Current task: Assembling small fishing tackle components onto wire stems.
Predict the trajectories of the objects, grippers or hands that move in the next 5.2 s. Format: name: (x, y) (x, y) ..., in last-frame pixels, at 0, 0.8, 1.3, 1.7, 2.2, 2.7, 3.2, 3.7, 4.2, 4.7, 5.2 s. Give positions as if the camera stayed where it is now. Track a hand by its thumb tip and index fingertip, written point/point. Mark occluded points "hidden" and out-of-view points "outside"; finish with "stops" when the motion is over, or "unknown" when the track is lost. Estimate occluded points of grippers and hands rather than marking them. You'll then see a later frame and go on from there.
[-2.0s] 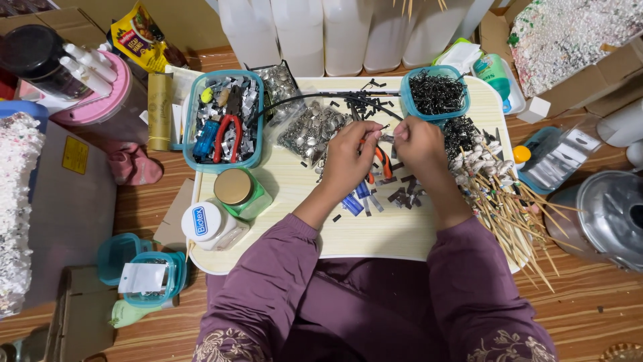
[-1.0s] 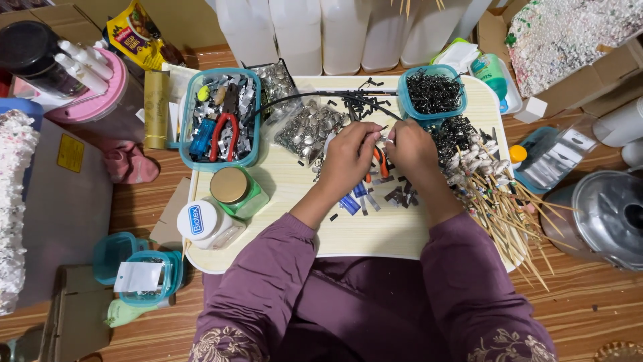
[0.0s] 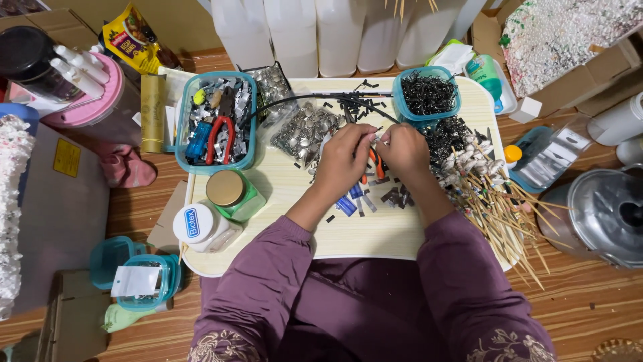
small black wire stem: (379, 130) (375, 126) (372, 126) (374, 125) (376, 128) (395, 145) (394, 151) (391, 146) (389, 145) (388, 144) (384, 135)
small silver foil strip: (384, 139) (376, 136) (374, 134) (373, 132) (386, 133) (406, 162) hidden hidden hidden hidden hidden
left hand: (372, 136)/(375, 132) (369, 133)/(371, 129) (366, 133)/(369, 129) (367, 133)/(369, 129) (369, 133)/(372, 130) (389, 149)/(392, 146) (388, 154)/(390, 151) (384, 149)/(387, 145) (383, 149)/(386, 144) (382, 148)/(384, 143) (377, 140)/(380, 135)
right hand: (381, 143)/(384, 143) (383, 133)/(379, 123) (379, 135)/(377, 110) (377, 139)/(373, 115) (391, 134)/(383, 127) (413, 161)/(409, 160) (397, 202)/(394, 191) (386, 184)/(389, 173) (372, 185)/(384, 181) (381, 179)/(384, 176) (389, 164)/(391, 164)

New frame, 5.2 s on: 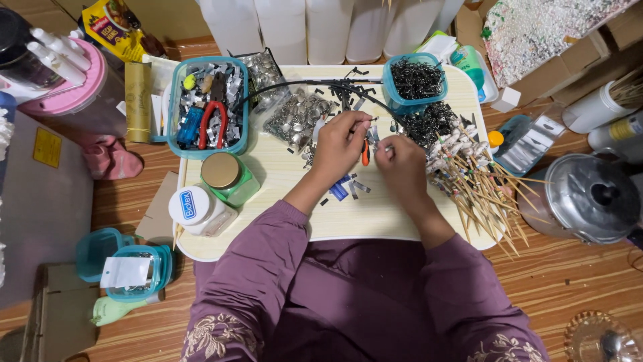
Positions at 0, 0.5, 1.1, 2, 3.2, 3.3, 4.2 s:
small black wire stem: (374, 119) (355, 105) (365, 120) (363, 114) (364, 116) (364, 116) (376, 123)
small silver foil strip: (388, 151) (362, 123) (368, 120) (365, 120) (365, 126) (365, 126) (376, 129)
left hand: (367, 124)/(370, 119) (350, 111)/(353, 104) (364, 122)/(361, 123) (358, 116)/(361, 109) (357, 116)/(359, 111) (358, 116)/(360, 111) (371, 124)/(373, 117)
right hand: (378, 149)/(381, 149) (371, 116)/(369, 115) (377, 113)/(374, 110) (373, 118)/(369, 117) (368, 125)/(371, 112) (370, 125)/(372, 112) (377, 129)/(373, 119)

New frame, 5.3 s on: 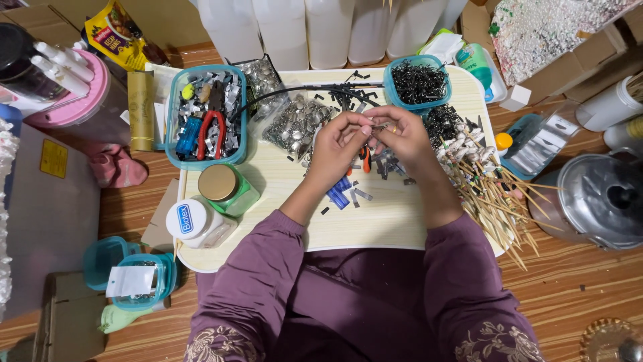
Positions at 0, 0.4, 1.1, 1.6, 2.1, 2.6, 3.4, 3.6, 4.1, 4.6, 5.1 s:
left hand: (370, 128)/(372, 119) (364, 123)/(365, 116) (361, 124)/(363, 118) (362, 123)/(364, 118) (362, 124)/(364, 120) (363, 126)/(365, 123) (376, 139)/(376, 138) (376, 139)/(377, 139) (374, 139)/(375, 138) (372, 138)/(373, 136) (357, 126)/(362, 123)
right hand: (375, 132)/(366, 113) (376, 130)/(372, 115) (375, 127)/(375, 117) (373, 130)/(373, 119) (374, 131)/(373, 121) (387, 135)/(382, 124) (396, 160)/(397, 164) (391, 163)/(392, 159) (387, 158)/(385, 157) (378, 166)/(379, 156) (384, 142)/(378, 137)

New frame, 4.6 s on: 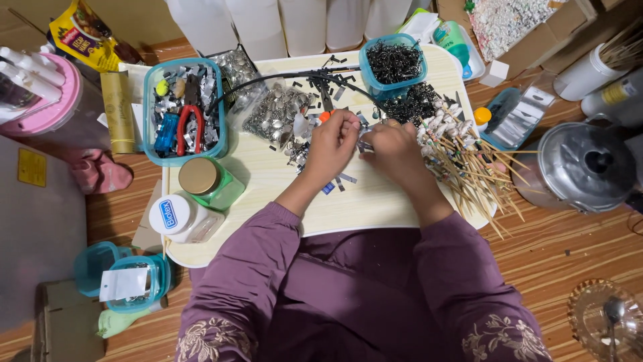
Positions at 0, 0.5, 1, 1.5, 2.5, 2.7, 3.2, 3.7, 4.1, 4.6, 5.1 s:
small silver foil strip: (365, 133) (358, 125) (349, 114) (354, 119) (350, 123) (350, 123) (348, 124) (347, 126) (351, 131) stops
left hand: (356, 126)/(357, 125) (340, 114)/(345, 112) (337, 112)/(339, 108) (334, 111)/(336, 105) (344, 113)/(345, 107) (345, 113)/(347, 108) (342, 111)/(342, 107) (340, 114)/(342, 111) (346, 121)/(346, 117) stops
right hand: (364, 155)/(365, 145) (368, 130)/(362, 126) (352, 122)/(345, 99) (360, 114)/(356, 111) (351, 128)/(353, 109) (351, 129)/(350, 110) (353, 121)/(353, 111) (353, 123)/(351, 117) (356, 123)/(352, 126) (352, 125)/(352, 125) (358, 127)/(354, 132)

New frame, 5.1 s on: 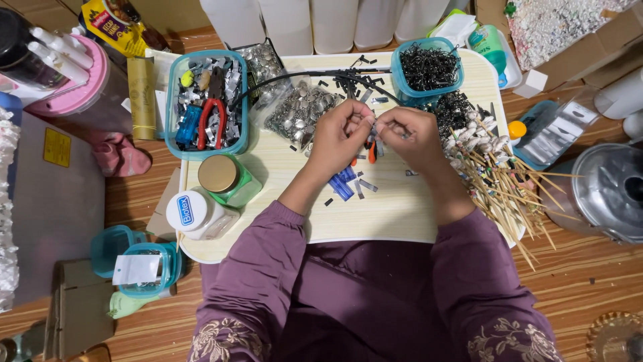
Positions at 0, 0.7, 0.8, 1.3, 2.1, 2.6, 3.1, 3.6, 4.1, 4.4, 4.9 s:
small white glue bottle: hidden (321, 125) (321, 125) hidden hidden (325, 123) (332, 96) (350, 112) (348, 115) (349, 117) (343, 121)
small silver foil strip: (373, 131) (380, 134) (379, 134) (376, 130) (373, 121) (371, 119) (371, 118) (373, 115) (373, 117) (372, 117) (368, 124)
left hand: (371, 119)/(372, 116) (375, 122)/(375, 117) (376, 123)/(376, 118) (373, 120)/(372, 115) (323, 101)/(333, 90) (328, 133)/(319, 122) (344, 99)/(339, 91) (361, 118)/(353, 107) (359, 121)/(352, 111) (360, 122)/(355, 112) (353, 129)/(347, 119)
right hand: (383, 127)/(378, 131) (387, 127)/(375, 126) (387, 128)/(375, 127) (385, 125)/(373, 125) (384, 117)/(379, 120) (383, 115)/(377, 118) (381, 115)/(377, 116) (383, 113)/(378, 113) (383, 112)/(378, 113) (383, 115)/(379, 117) (381, 123)/(376, 124)

